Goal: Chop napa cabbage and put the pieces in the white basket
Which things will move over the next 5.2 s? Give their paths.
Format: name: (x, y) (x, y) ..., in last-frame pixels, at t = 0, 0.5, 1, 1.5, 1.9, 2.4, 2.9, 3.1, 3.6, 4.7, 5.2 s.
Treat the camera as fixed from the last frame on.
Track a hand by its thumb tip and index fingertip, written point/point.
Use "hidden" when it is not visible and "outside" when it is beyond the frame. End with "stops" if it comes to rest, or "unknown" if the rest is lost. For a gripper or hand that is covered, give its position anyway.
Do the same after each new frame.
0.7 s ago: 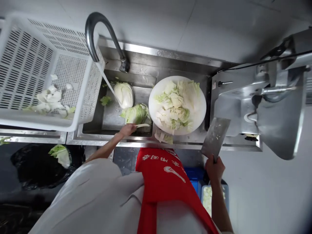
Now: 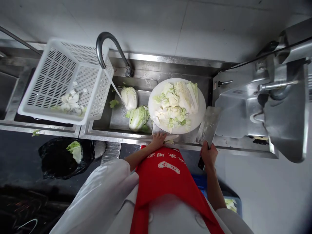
steel cleaver: (208, 128) (195, 118) (170, 117) (170, 118) (156, 111) (157, 113) (159, 110) (160, 109) (160, 112) (203, 135) (185, 134)
pale cabbage stalk piece: (170, 138) (161, 138) (148, 118) (157, 116) (154, 116) (156, 118) (156, 116) (154, 117) (152, 114) hidden hidden
heap of chopped cabbage: (172, 112) (172, 112) (172, 112) (172, 112) (172, 112) (172, 112) (172, 112) (172, 112) (172, 112) (176, 111) (179, 112)
left hand: (165, 145)/(166, 135) (152, 143)/(154, 141) (140, 128)/(141, 124) (149, 123)/(152, 118) (149, 124)/(154, 120) (153, 122)/(156, 120) (151, 122)/(156, 118) (153, 119)/(155, 117) (153, 116)/(150, 114) (167, 108)/(163, 100) (182, 119)/(177, 102)
right hand: (205, 142)/(204, 148) (195, 136)/(195, 139) (174, 130)/(176, 133) (177, 135)/(179, 138) (164, 124)/(166, 125) (166, 125)/(168, 127) unknown

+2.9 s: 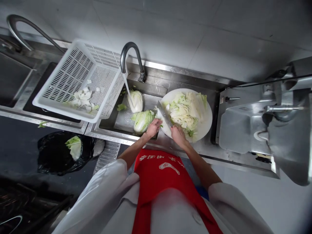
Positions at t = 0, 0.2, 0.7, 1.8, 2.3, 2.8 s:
steel cleaver: (168, 116) (169, 115) (168, 119) (209, 145) (190, 143) (170, 145)
heap of chopped cabbage: (182, 115) (182, 115) (182, 115) (186, 120) (188, 121) (183, 125)
left hand: (158, 127)/(163, 124) (161, 125)/(163, 123) (160, 122)/(158, 119) (176, 116)/(173, 107) (189, 128)/(186, 111) (184, 133)/(184, 123)

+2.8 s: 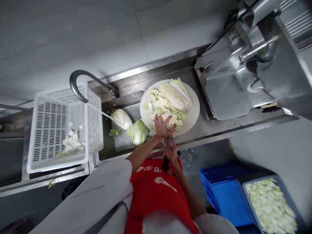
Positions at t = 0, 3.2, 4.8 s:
steel cleaver: (168, 144) (204, 133) hidden
heap of chopped cabbage: (168, 120) (72, 136) (72, 136)
left hand: (175, 126)/(171, 116) (56, 125)/(45, 122) (48, 212)/(48, 214)
right hand: (166, 141)/(168, 146) (203, 143)/(208, 154) unknown

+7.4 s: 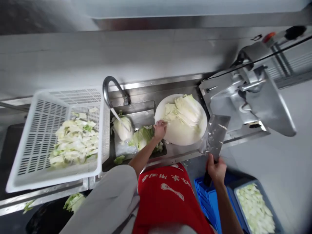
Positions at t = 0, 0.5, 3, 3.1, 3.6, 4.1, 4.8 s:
steel cleaver: (215, 137) (233, 148) (197, 115) (196, 114) (197, 113) (210, 113) (207, 111)
napa cabbage half: (188, 110) (188, 110) (182, 112) (181, 112) (175, 108) (176, 120) (177, 119)
left hand: (164, 127)/(166, 124) (175, 122)/(173, 118) (190, 111)/(185, 112) (190, 112)/(184, 111) (185, 111)/(170, 106) (178, 129)/(178, 121) (172, 114)/(162, 112)
right hand: (209, 153)/(210, 162) (224, 161)/(223, 170) (204, 125)/(202, 126) (204, 125)/(202, 126) (206, 123)/(205, 126) (218, 126)/(218, 128) (217, 120)/(218, 122)

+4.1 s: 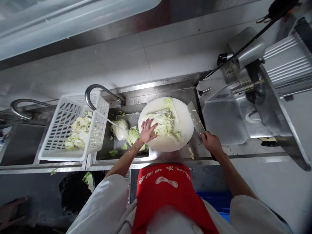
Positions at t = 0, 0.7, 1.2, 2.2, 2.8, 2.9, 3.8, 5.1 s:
steel cleaver: (196, 120) (191, 117) (152, 117) (152, 119) (161, 115) (169, 109) (169, 119) (185, 122)
left hand: (156, 133)/(157, 124) (147, 117)/(142, 114) (150, 128)/(151, 127) (152, 125)/(153, 124) (152, 133)/(150, 123) (151, 132)/(149, 117) (158, 133)/(151, 120) (150, 121)/(156, 116)
right hand: (203, 135)/(205, 138) (201, 129)/(204, 131) (167, 118)/(168, 117) (165, 119)/(169, 119) (176, 119)/(180, 119) (183, 119)/(188, 119) (178, 135)/(181, 136) (190, 136)/(191, 140)

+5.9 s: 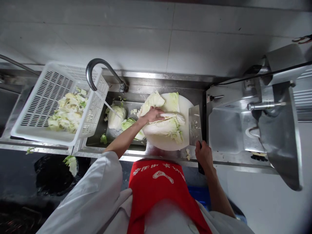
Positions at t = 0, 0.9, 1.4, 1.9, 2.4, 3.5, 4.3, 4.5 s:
steel cleaver: (195, 128) (195, 128) (195, 129) (194, 129) (200, 135) (200, 134) (195, 136) (194, 136)
thin cabbage scrap strip: hidden hidden hidden hidden (176, 116) (172, 113) (45, 177) (11, 193)
left hand: (164, 118)/(164, 115) (165, 112)/(168, 110) (165, 104)/(166, 104) (148, 117)/(148, 118) (173, 115)/(174, 113) (168, 110)/(168, 110) unknown
right hand: (197, 142)/(196, 146) (197, 143)/(196, 147) (197, 144)/(196, 148) (196, 144)/(196, 148) (201, 150)/(199, 153) (201, 149)/(199, 152) unknown

